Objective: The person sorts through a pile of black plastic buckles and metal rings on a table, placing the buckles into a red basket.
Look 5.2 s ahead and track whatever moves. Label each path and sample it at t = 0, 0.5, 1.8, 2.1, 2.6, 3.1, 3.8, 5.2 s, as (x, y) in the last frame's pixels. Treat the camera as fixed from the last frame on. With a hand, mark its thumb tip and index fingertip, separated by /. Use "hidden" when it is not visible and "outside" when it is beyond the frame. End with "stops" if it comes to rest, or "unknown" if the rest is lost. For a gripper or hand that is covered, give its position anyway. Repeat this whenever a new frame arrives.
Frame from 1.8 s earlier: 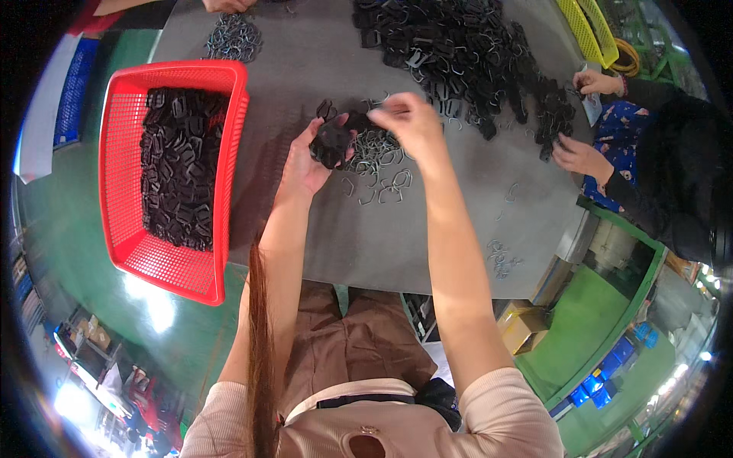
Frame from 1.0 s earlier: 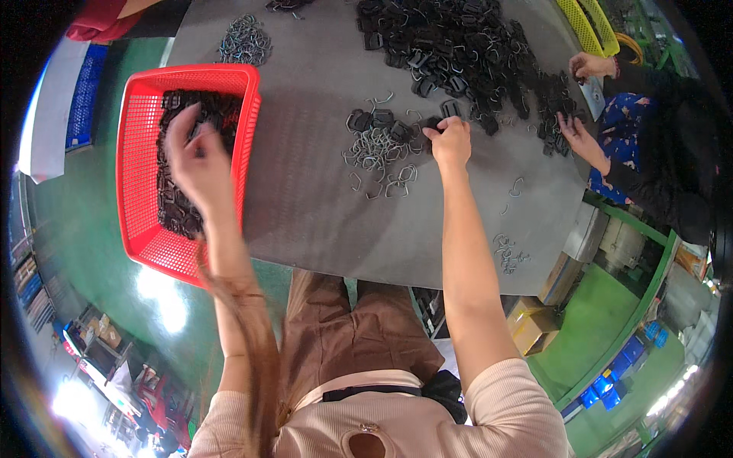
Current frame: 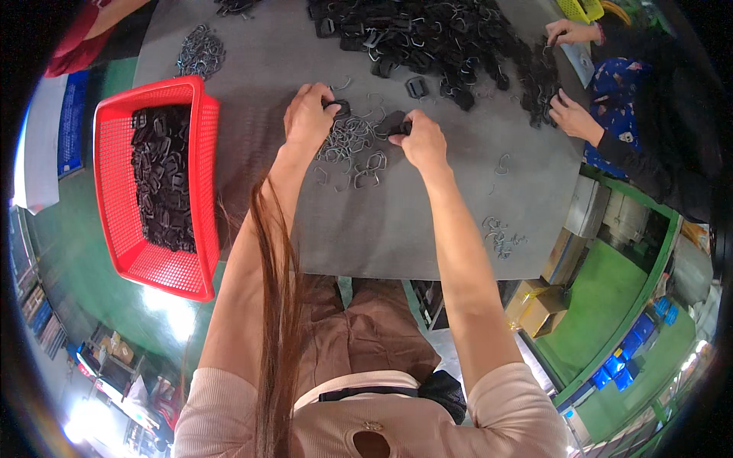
black plastic buckle: (328, 105) (319, 120) hidden hidden hidden hidden hidden hidden
small stack of black buckles: (397, 127) (396, 93) hidden hidden hidden hidden hidden hidden
pile of open metal rings: (353, 144) (353, 144) (363, 178) (442, 183) (504, 242) hidden hidden hidden
small cluster of metal rings: (500, 237) (500, 237) (500, 237) (500, 237) (512, 265) hidden hidden hidden
left hand: (335, 108)/(327, 95) (316, 89)/(332, 87) (158, 174)/(156, 166) (158, 148)/(158, 136) (204, 127)/(210, 110) (316, 151)/(324, 134) (321, 69)/(310, 60) (421, 92)/(415, 68)
right hand: (393, 140)/(409, 122) (390, 101)/(408, 88) (312, 166)/(316, 141) (417, 154)/(429, 136) (509, 220)/(524, 219) (473, 264)/(487, 262) (482, 114)/(493, 107) (457, 98)/(470, 97)

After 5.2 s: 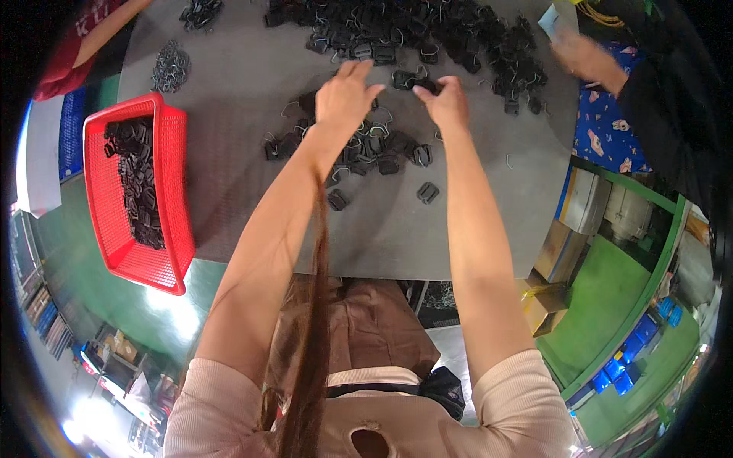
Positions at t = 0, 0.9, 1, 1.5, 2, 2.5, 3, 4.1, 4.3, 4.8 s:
small stack of black buckles: (425, 86) (439, 160) (450, 163) (407, 144) (429, 185) (148, 209) hidden hidden hidden hidden
black plastic buckle: (427, 192) (427, 192) (427, 192) (427, 192) (418, 187) (147, 209) hidden hidden hidden hidden
small stack of black buckles: hidden (354, 115) (344, 123) (338, 111) (352, 151) (148, 219) hidden hidden hidden hidden
handful of black buckles: hidden hidden hidden hidden hidden hidden (349, 75) (435, 126) (404, 118) (416, 119)
left hand: (376, 84)/(368, 61) (350, 110)/(357, 108) (359, 113)/(362, 113) (356, 113)/(355, 103) (361, 136)/(366, 133) (154, 215)/(153, 207) (215, 137)/(210, 119) (341, 93)/(330, 75) (371, 141)/(368, 99) (294, 86)/(305, 93)
right hand: (422, 88)/(438, 86) (431, 157)/(437, 158) (450, 160)/(454, 160) (399, 151)/(414, 140) (417, 190)/(436, 186) (153, 216)/(145, 206) (342, 80)/(352, 61) (435, 126)/(435, 123) (384, 118)/(401, 114) (397, 107)/(397, 104)

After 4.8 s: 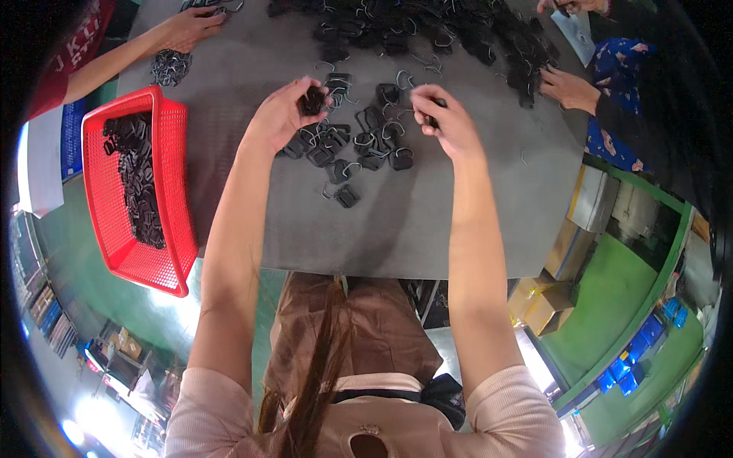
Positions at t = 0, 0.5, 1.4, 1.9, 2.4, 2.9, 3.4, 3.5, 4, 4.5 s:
handful of black buckles: (434, 112) (433, 127) (450, 142) (459, 157) (448, 153) (463, 175) (437, 194) (423, 164) (408, 178) (148, 235)
handful of black buckles: (312, 101) (336, 51) (314, 132) (317, 150) (307, 149) (342, 124) (306, 157) (331, 164) (286, 170) (154, 239)
left hand: (306, 76)/(318, 83) (349, 57)/(329, 46) (332, 132)/(324, 128) (335, 128)/(337, 134) (296, 122)/(306, 130) (351, 129)/(338, 116) (330, 155)/(322, 167) (345, 169)/(334, 156) (302, 173)/(302, 173) (167, 237)/(159, 237)
right hand: (414, 100)/(414, 97) (429, 108)/(426, 103) (451, 126)/(440, 118) (460, 145)/(455, 138) (427, 150)/(444, 150) (445, 170)/(445, 165) (427, 181)/(427, 172) (404, 171)/(414, 161) (387, 177)/(392, 165) (152, 245)/(147, 233)

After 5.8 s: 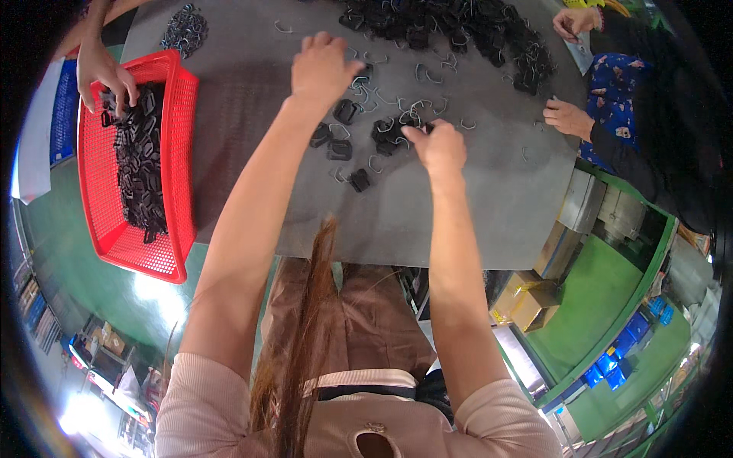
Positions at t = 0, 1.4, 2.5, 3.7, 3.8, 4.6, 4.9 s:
handful of black buckles: (421, 131) (366, 127) (383, 134) hidden hidden hidden hidden
handful of black buckles: hidden (299, 115) (258, 169) hidden hidden hidden hidden
black plastic buckle: (360, 180) (360, 180) (360, 180) (360, 180) (360, 180) (358, 145) (351, 131)
black plastic buckle: hidden hidden hidden (366, 168) (366, 168) (421, 152) (412, 141)
left hand: (353, 69)/(340, 47) (315, 98)/(312, 101) (263, 143)/(270, 144) (141, 189)/(128, 181) (149, 182)/(137, 171) (360, 147)/(354, 141) (344, 128)/(345, 129)
right hand: (413, 135)/(427, 130) (361, 143)/(379, 132) (369, 126)/(367, 126) (172, 176)/(167, 142) (196, 161)/(192, 128) (417, 152)/(423, 149) (410, 139)/(414, 133)

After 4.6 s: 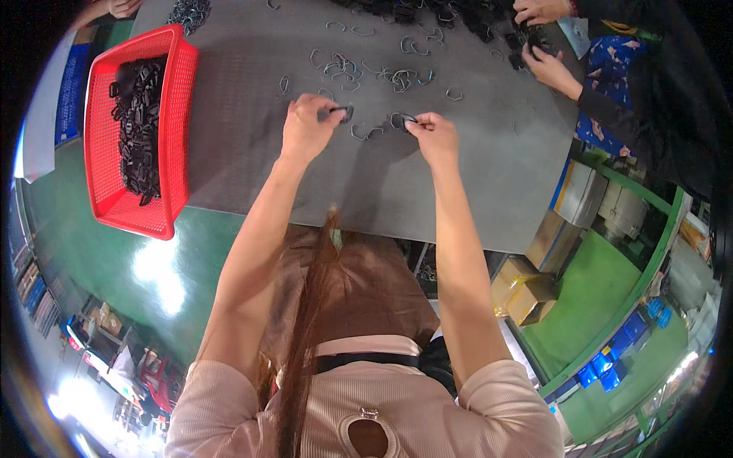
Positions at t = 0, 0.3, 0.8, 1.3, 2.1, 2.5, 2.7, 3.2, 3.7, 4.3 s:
black plastic buckle: (342, 113) (337, 100) (296, 108) hidden hidden hidden hidden hidden hidden hidden
black plastic buckle: (403, 120) (388, 103) (298, 100) hidden hidden hidden hidden hidden hidden hidden
batch of open metal rings: (372, 74) (372, 74) (372, 74) (337, 74) (380, 140) (460, 235) hidden hidden hidden hidden
heap of black buckles and metal rings: hidden hidden hidden hidden hidden hidden hidden (398, 5) outside (342, 79)
left hand: (345, 115)/(340, 111) (330, 97)/(332, 99) (284, 92)/(300, 94) (125, 153)/(129, 150) (123, 94)/(128, 87) (162, 19)/(168, 7) (228, 10)/outside outside outside (320, 44)/(314, 47)
right hand: (404, 124)/(410, 122) (392, 107)/(398, 103) (432, 69)/(454, 54) (317, 60)/(324, 30) (345, 112)/(362, 89) (465, 209)/(483, 205) (469, 252)/(481, 253) (457, 46)/(483, 43) (398, 5)/outside (429, 92)/(436, 86)

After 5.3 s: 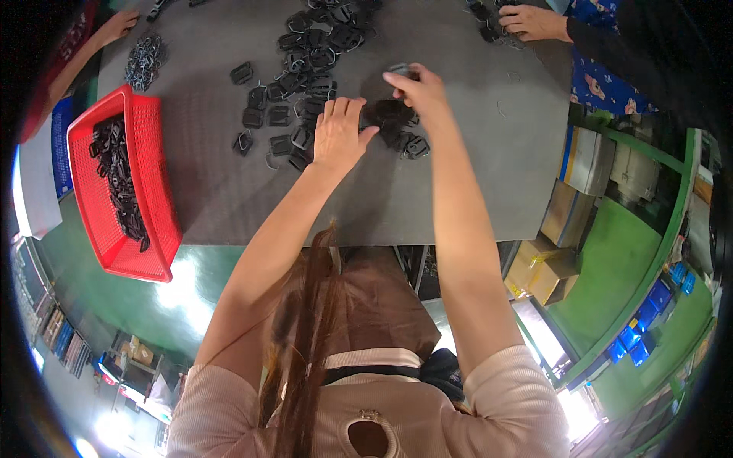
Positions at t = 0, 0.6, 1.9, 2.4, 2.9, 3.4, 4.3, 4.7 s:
handful of black buckles: (401, 74) (434, 132) (410, 128) (408, 131) (154, 159) hidden hidden hidden
handful of black buckles: hidden (366, 99) (369, 153) (305, 135) (132, 186) hidden hidden hidden
black plastic buckle: (242, 73) (242, 73) (242, 73) (242, 73) (242, 73) (242, 73) (261, 71) (238, 121)
small stack of black buckles: hidden hidden hidden hidden hidden hidden (279, 92) (332, 125)
left hand: (368, 125)/(364, 106) (375, 100)/(362, 90) (373, 160)/(363, 152) (316, 141)/(296, 124) (139, 183)/(129, 178) (133, 156)/(126, 145) (260, 75)/(244, 70) (258, 98)/(256, 111)
right hand: (394, 83)/(401, 77) (433, 121)/(435, 119) (400, 131)/(413, 128) (404, 136)/(416, 121) (147, 176)/(148, 162) (237, 121)/(244, 109) (274, 105)/(291, 100) (324, 115)/(334, 113)

